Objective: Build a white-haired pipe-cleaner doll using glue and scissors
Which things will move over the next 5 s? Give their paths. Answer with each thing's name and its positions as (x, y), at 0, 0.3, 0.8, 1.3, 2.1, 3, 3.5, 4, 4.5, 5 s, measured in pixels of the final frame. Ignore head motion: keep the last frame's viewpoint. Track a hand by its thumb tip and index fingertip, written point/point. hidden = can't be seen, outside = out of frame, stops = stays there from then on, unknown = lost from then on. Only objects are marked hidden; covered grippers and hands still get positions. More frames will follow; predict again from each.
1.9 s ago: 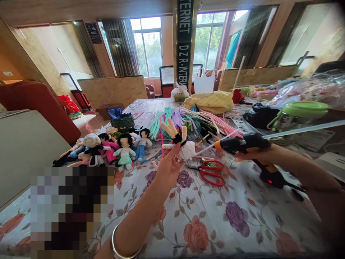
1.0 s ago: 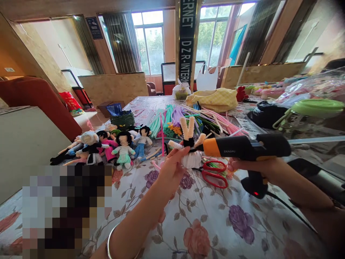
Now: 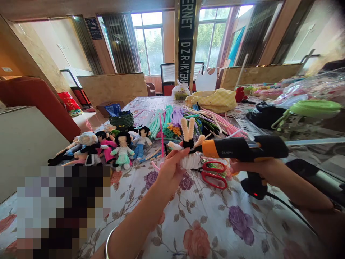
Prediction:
white-haired pipe-cleaner doll: (189, 147) (189, 147) (189, 147) (189, 147) (187, 147) (175, 143) (176, 144) (171, 142) stops
black and orange glue gun: (248, 153) (248, 152) (247, 152) (248, 152) hidden (252, 149) (253, 150) (256, 148) stops
white pipe cleaner: (227, 137) (227, 137) (227, 137) (227, 137) (227, 137) (227, 137) (227, 137) (227, 137) (212, 147) (206, 143)
left hand: (189, 148)/(183, 142) (189, 149)/(183, 143) (189, 148)/(183, 143) (188, 148)/(182, 141) (185, 147)/(182, 142) (171, 142)/(173, 141) (173, 143)/(175, 143) (166, 142)/(170, 140) stops

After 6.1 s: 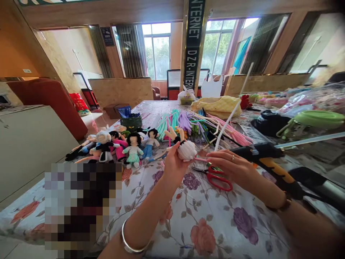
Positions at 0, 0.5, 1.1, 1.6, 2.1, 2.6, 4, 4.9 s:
white-haired pipe-cleaner doll: (182, 144) (192, 144) (208, 152) (210, 152) (211, 153) (211, 153) (211, 154) (212, 156)
white pipe cleaner: (229, 119) (222, 136) (224, 139) (225, 138) (228, 138) (228, 139) (230, 142) (231, 142)
left hand: (179, 142)/(185, 141) (201, 150)/(201, 145) (218, 166)/(214, 153) (218, 167)/(215, 153) (217, 163)/(214, 149) (218, 165)/(212, 150) (217, 165)/(212, 151) (213, 158)/(212, 154)
right hand: (217, 166)/(207, 163) (218, 163)/(211, 162) (223, 159)/(224, 161) (225, 158)/(223, 156) (225, 159)/(225, 161) (225, 159)/(224, 161) (225, 162)/(226, 163) (224, 165)/(224, 167)

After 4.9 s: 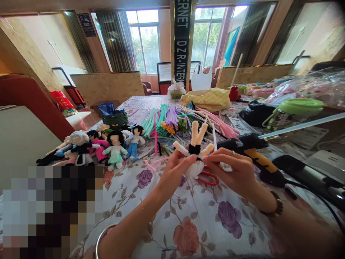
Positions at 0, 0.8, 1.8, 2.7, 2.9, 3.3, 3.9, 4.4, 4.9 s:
white-haired pipe-cleaner doll: (195, 153) (191, 156) (190, 159) (191, 160) (193, 161) (196, 166) (197, 166) (196, 164) (200, 173)
white pipe cleaner: (215, 137) (214, 137) (215, 137) (211, 137) (211, 136) (211, 135) (204, 134) (194, 135) (207, 133)
left hand: (195, 155)/(195, 150) (197, 161)/(193, 157) (200, 166)/(196, 157) (198, 167)/(197, 162) (199, 170)/(199, 163) (202, 178)/(203, 168) (203, 178)/(203, 169) (203, 172)/(197, 168) (205, 188)/(203, 179)
right hand: (207, 161)/(206, 163) (205, 164)/(202, 166) (204, 165)/(201, 167) (202, 165)/(203, 166) (202, 168)/(200, 164) (204, 173)/(202, 170) (205, 165)/(206, 169) (207, 152)/(206, 171) (204, 159)/(202, 167)

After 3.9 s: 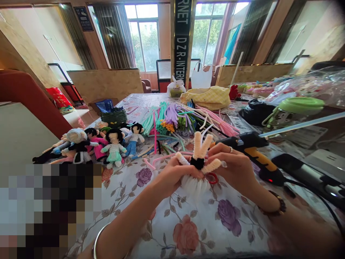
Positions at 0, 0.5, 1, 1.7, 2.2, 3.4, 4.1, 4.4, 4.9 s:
white-haired pipe-cleaner doll: (197, 165) (196, 162) (200, 171) (201, 174) (194, 164) (192, 165) (192, 163) stops
white pipe cleaner: (205, 132) (195, 133) (208, 131) (210, 118) (223, 103) (188, 132) (190, 124) (196, 123) (199, 126)
left hand: (203, 177)/(203, 168) (203, 170)/(197, 167) (205, 187)/(203, 178) (204, 191)/(205, 179) (200, 172)/(193, 170) (199, 172)/(192, 171) (198, 168)/(196, 168) (198, 167)/(197, 166) (199, 167)/(198, 163)
right hand: (206, 163)/(206, 168) (207, 150)/(207, 169) (205, 157)/(202, 165) (209, 159)/(208, 169) (202, 160)/(199, 164) (198, 165)/(199, 175) (198, 161)/(200, 172) (198, 163)/(200, 170) (200, 163)/(201, 168)

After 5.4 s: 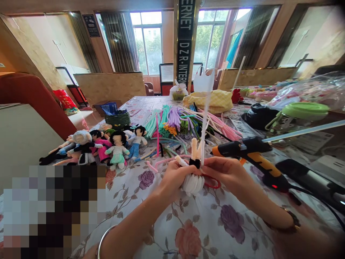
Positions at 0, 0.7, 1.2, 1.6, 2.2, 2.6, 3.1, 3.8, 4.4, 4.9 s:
white-haired pipe-cleaner doll: (194, 166) (198, 173) (198, 173) (196, 170) (194, 170) (194, 170) (194, 170) (198, 167) (199, 171) (199, 171)
white pipe cleaner: (206, 117) (192, 128) (179, 132) (180, 134) (177, 134) (148, 124) (168, 138) (173, 127) (184, 133) (180, 133)
left hand: (201, 171)/(199, 172) (203, 179)/(201, 177) (204, 179)/(203, 177) (202, 174)/(199, 174) (200, 175)/(197, 174) (200, 175)/(199, 173) (198, 170)/(198, 171) (197, 165)/(199, 168) (200, 163)/(202, 167) (199, 164)/(208, 168)
right hand: (201, 168)/(201, 168) (204, 173)/(208, 172) (204, 171)/(207, 172) (204, 171)/(204, 168) (201, 169)/(200, 174) (201, 169)/(201, 175) (201, 166)/(201, 174) (207, 158)/(215, 173) (201, 159)/(198, 156) (188, 151)/(185, 137)

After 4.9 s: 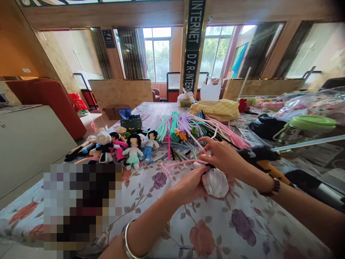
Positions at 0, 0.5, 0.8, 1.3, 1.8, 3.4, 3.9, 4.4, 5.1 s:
white-haired pipe-cleaner doll: (212, 173) (205, 165) (201, 157) (199, 157) (199, 158) (203, 159) stops
white pipe cleaner: (193, 138) (190, 111) (245, 111) (267, 162) (265, 179) (276, 195) (276, 189) (276, 184) (277, 185)
left hand: (211, 167)/(221, 171) (210, 162)/(211, 164) (208, 159)/(202, 154) (207, 162)/(199, 153) (206, 160)/(201, 158) (207, 161)/(207, 162) (209, 157)/(210, 161) (206, 157)/(207, 161) (209, 158)/(206, 162)
right hand: (200, 155)/(197, 142) (198, 137)/(197, 123) (206, 137)/(206, 128) (211, 148)/(213, 147) (214, 156)/(216, 155) (227, 159)/(225, 157) unknown

